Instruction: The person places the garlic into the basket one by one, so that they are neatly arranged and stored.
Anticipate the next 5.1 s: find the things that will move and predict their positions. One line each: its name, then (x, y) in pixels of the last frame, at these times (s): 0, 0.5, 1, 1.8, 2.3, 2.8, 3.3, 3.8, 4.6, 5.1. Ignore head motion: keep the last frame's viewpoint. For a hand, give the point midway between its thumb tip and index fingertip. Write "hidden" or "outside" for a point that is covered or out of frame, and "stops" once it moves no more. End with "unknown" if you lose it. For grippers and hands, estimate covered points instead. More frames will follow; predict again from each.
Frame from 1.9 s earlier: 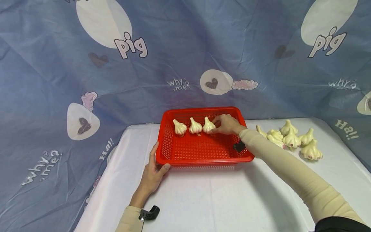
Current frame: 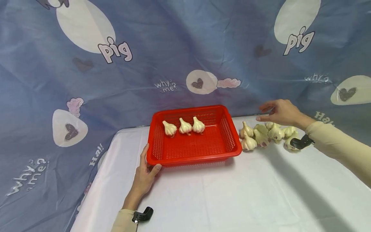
white garlic bulb: (292, 144) (292, 144) (292, 144) (293, 142) (293, 142) (293, 142) (294, 140) (294, 129) (269, 122) (254, 120)
right hand: (253, 115) (281, 124) (295, 134) (292, 141) (290, 144) (289, 144) (290, 140) (290, 126) (264, 121) (249, 119)

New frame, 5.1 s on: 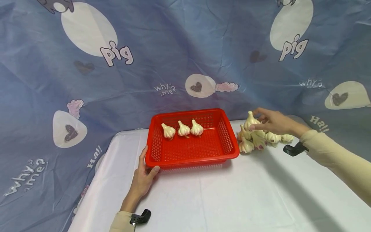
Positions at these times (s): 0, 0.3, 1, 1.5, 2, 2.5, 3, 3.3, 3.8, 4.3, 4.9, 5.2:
white garlic bulb: (252, 123) (241, 120) (217, 118) (209, 119) (204, 119) (207, 121) (208, 124) (207, 125) stops
right hand: (247, 122) (236, 120) (213, 118) (204, 119) (200, 118) (203, 121) (204, 123) (204, 124) (204, 128) stops

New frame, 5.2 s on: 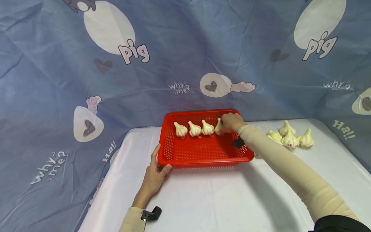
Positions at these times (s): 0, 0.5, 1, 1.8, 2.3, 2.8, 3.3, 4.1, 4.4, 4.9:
white garlic bulb: (260, 151) (260, 151) (260, 151) (261, 148) (260, 149) (260, 149) (260, 149) (260, 140) (259, 138) (258, 131)
right hand: (217, 130) (225, 120) (252, 137) (257, 150) (256, 151) (256, 152) (255, 151) (255, 140) (253, 138) (253, 130)

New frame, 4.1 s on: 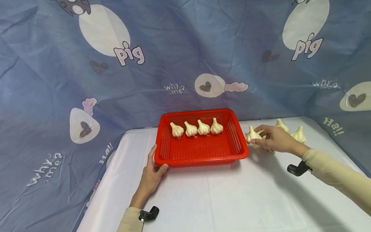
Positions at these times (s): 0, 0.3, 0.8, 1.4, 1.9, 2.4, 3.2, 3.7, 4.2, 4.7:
white garlic bulb: (253, 137) (252, 135) (251, 129) (241, 122) (225, 125) (209, 123) (192, 128) (184, 131) (180, 136) (178, 138)
right hand: (249, 138) (247, 136) (247, 129) (238, 122) (220, 123) (204, 123) (188, 127) (180, 131) (177, 136) (173, 138)

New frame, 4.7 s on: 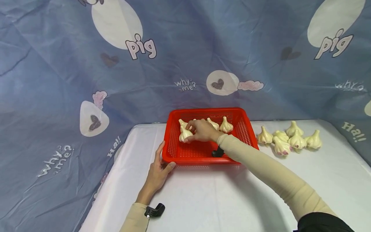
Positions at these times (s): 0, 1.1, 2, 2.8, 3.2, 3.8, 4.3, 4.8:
right hand: (182, 135) (182, 140) (183, 140) (187, 133) (205, 128) (246, 131) (273, 141) (278, 149)

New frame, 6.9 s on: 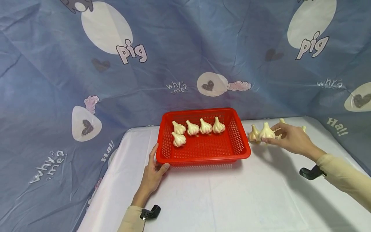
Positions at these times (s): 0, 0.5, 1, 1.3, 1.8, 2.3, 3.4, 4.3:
white garlic bulb: (267, 133) (260, 124) (249, 118) (241, 118) (226, 119) (209, 125) (197, 134) (196, 138)
right hand: (264, 137) (257, 127) (245, 121) (237, 120) (223, 121) (206, 126) (194, 135) (193, 138)

